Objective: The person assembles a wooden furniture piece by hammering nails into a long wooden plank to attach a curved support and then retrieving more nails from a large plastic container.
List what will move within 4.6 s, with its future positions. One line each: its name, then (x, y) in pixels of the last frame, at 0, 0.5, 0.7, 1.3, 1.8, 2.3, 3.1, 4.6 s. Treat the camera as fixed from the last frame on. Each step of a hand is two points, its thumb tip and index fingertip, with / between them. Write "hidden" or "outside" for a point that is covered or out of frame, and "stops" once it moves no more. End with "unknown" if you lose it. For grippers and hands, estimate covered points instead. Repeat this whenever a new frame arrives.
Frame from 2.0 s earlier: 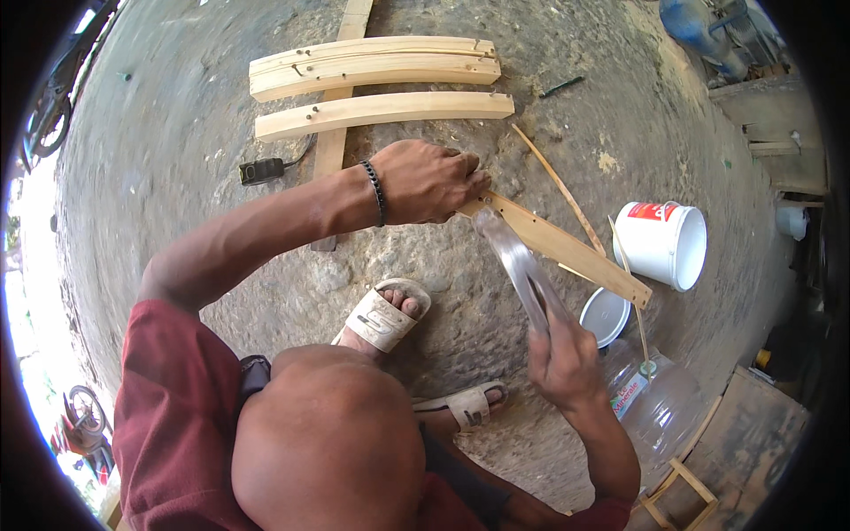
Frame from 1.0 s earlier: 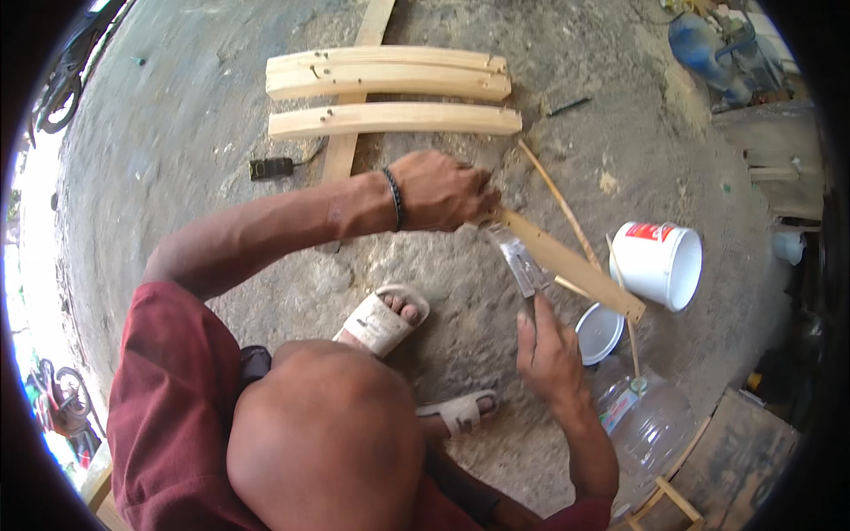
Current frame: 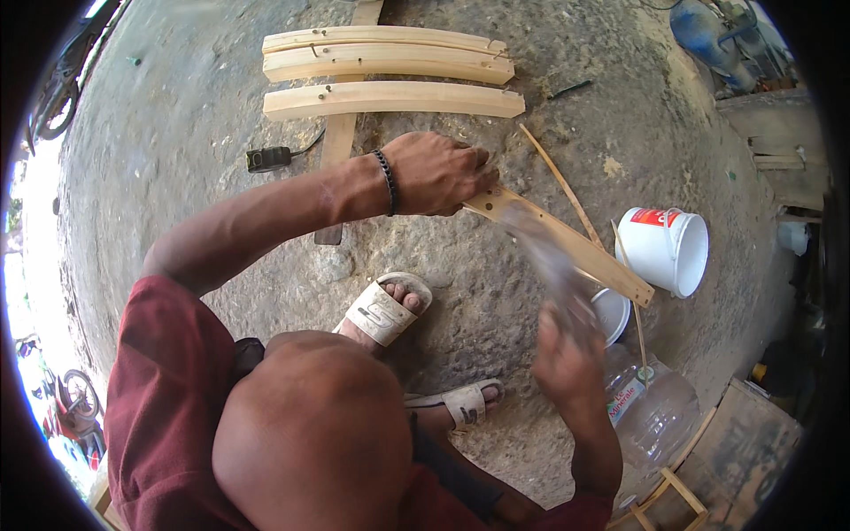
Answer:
wooden frame piece with two short supports: (551, 232) (550, 232) (563, 204) (562, 176) (507, 259) (508, 273) (518, 263) (546, 222)
claw hammer: (564, 295) (504, 308) (492, 306) (489, 305) (621, 244) (539, 237) (546, 235) (585, 254)
left hand: (458, 194)/(467, 173) (455, 188)/(494, 166) (460, 162)/(494, 144) (469, 145)/(505, 113) (426, 224)/(448, 205) (425, 242)/(450, 225) (441, 234)/(460, 213) (440, 186)/(466, 157)
right hand: (534, 309)/(542, 294) (500, 324)/(506, 319) (488, 321)/(495, 322) (486, 318)/(488, 320) (619, 283)/(597, 274) (548, 240)/(538, 247) (545, 236)/(540, 247) (570, 265)/(569, 244)

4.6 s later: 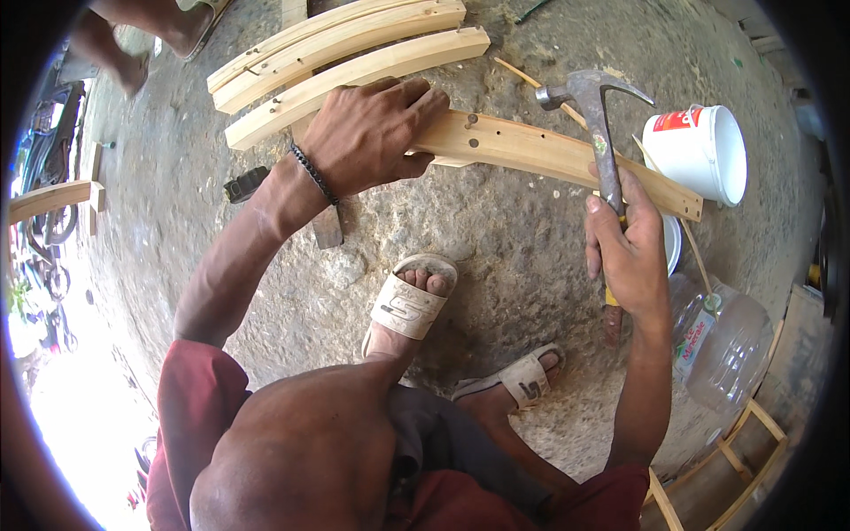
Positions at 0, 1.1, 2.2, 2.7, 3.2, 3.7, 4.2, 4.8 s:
wooden frame piece with two short supports: (551, 154) (532, 195) (540, 176) (534, 153) (568, 140) (566, 130) (567, 142) (571, 141)
claw hammer: (608, 179) (554, 139) (600, 11) (646, 79) (689, 201) (556, 279) (563, 258) (622, 236)
left hand: (417, 151)/(430, 109) (422, 195)/(439, 166) (428, 186)/(446, 151) (427, 152)/(440, 120) (426, 146)/(452, 88) (425, 135)/(448, 85) (425, 146)/(452, 99) (426, 149)/(457, 104)
right hand: (593, 198)/(587, 172) (560, 153)/(577, 184) (604, 38)/(610, 74) (658, 108)/(653, 128) (674, 238)/(670, 221) (589, 296)/(580, 272) (582, 285)/(582, 252) (604, 262)/(617, 227)

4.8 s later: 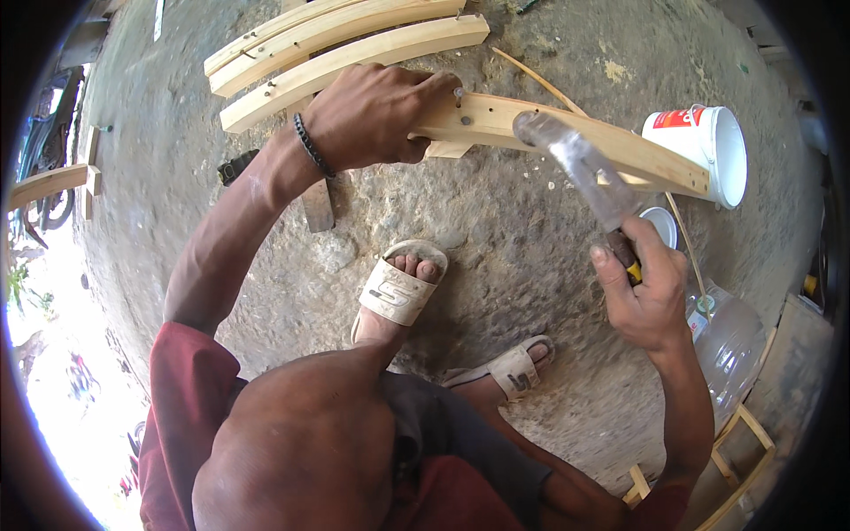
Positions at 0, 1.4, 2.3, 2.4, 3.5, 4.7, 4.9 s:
wooden frame piece with two short supports: (564, 130) (553, 141) (553, 148) (554, 150) (547, 158) stops
claw hammer: (614, 228) (545, 253) stops
left hand: (416, 133)/(448, 89) (410, 133)/(439, 92) (409, 128)/(436, 84) (408, 127)/(433, 83) (407, 137)/(434, 90) stops
right hand: (595, 254)/(609, 219) (455, 142)/(453, 125) (453, 140)/(449, 129) (453, 140)/(450, 129) (451, 146)/(448, 129) (446, 152)/(445, 130) (455, 189)/(469, 158)

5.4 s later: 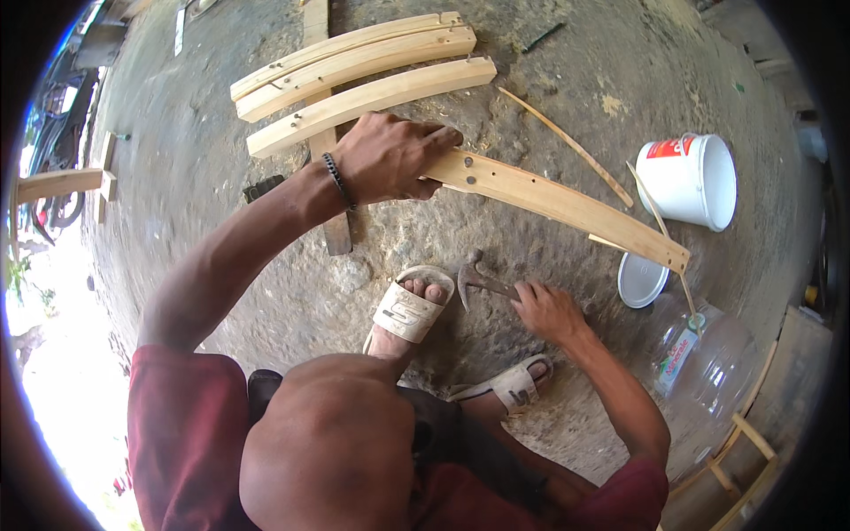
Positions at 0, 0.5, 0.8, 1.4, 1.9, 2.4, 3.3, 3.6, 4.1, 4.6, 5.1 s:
wooden frame piece with two short supports: (551, 200) (549, 194) (562, 202) (562, 198) (552, 197) (570, 203) (570, 196) (557, 196) (566, 198) (557, 194) (543, 186)
claw hammer: (509, 289) (590, 257) (542, 238) (542, 236) (596, 213) (542, 215) (557, 215) (811, 281) (556, 219) (543, 198) (557, 183)
right hand: (518, 305)/(521, 290) (582, 299)/(587, 250) (555, 273)/(559, 234) (557, 270)/(558, 232) (579, 261)/(577, 210) (572, 239)/(573, 206) (557, 226)/(567, 206) (616, 245)/(614, 204) (577, 221)/(574, 195) (549, 209)/(557, 192) (544, 203)/(555, 190)

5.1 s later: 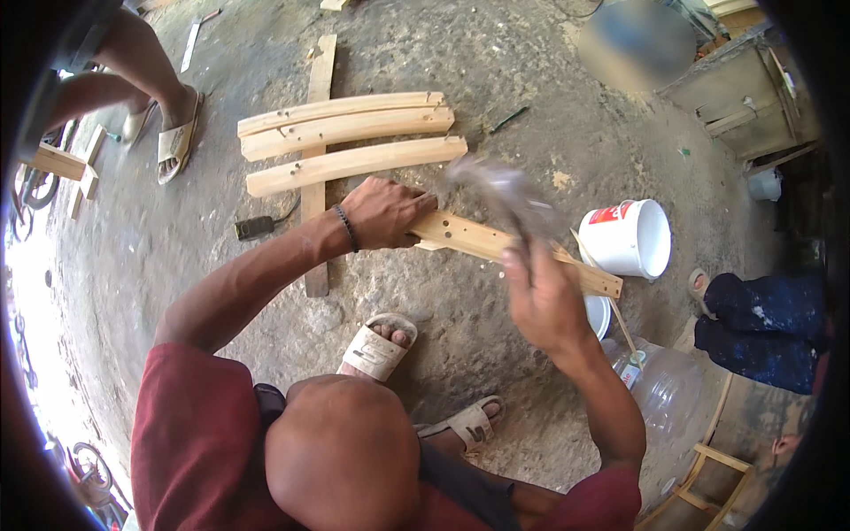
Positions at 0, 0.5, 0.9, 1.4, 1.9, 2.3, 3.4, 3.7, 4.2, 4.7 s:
wooden frame piece with two short supports: (505, 247) (530, 255) (520, 252) (538, 263) (514, 261) (513, 256) (532, 253) (526, 221) (505, 227) (509, 216)
claw hammer: (523, 239) (505, 250) (554, 274) (518, 268) (501, 360) (503, 367) (518, 374) stops
purple banknote: hidden hidden hidden hidden hidden hidden (756, 383) (732, 397) (701, 379) (672, 376)
left hand: (418, 229)/(422, 205) (419, 233)/(429, 210) (421, 237)/(441, 205) (438, 237)/(466, 202) (406, 240)/(441, 197) (417, 243)/(428, 191) (449, 240)/(460, 205) (477, 220)/(459, 193) (444, 256)/(445, 247) (429, 259)/(443, 258)
right hand: (508, 257)/(517, 248) (504, 268)/(516, 262) (525, 291)/(529, 281) (513, 284)/(523, 279) (515, 373)/(511, 351) (518, 382)/(520, 371) (786, 391)/(784, 380) (707, 421)/(711, 408) (680, 408)/(680, 398) (658, 401)/(665, 383)

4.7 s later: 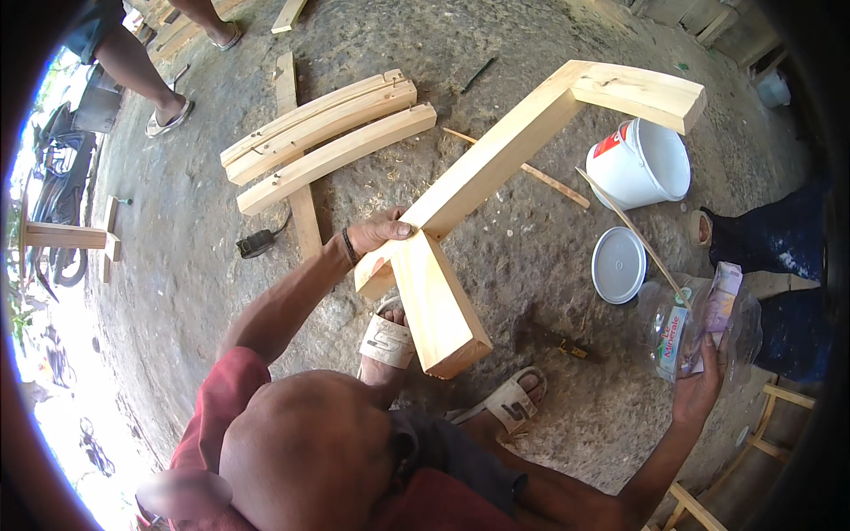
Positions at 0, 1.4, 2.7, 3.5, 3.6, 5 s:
wooden frame piece with two short supports: (485, 166) (466, 185) (527, 50) (483, 145) (483, 146) (468, 134)
left hand: (406, 231)/(432, 229) (428, 241)/(445, 234) (484, 203)/(488, 189) (425, 229)/(436, 222) (427, 230)/(438, 222) (395, 211)/(387, 165)
right hand: (710, 341)/(716, 318) (556, 341)/(558, 343) (461, 438)/(463, 438) (425, 454)/(427, 450) (427, 455)/(430, 451) (569, 424)/(575, 415)

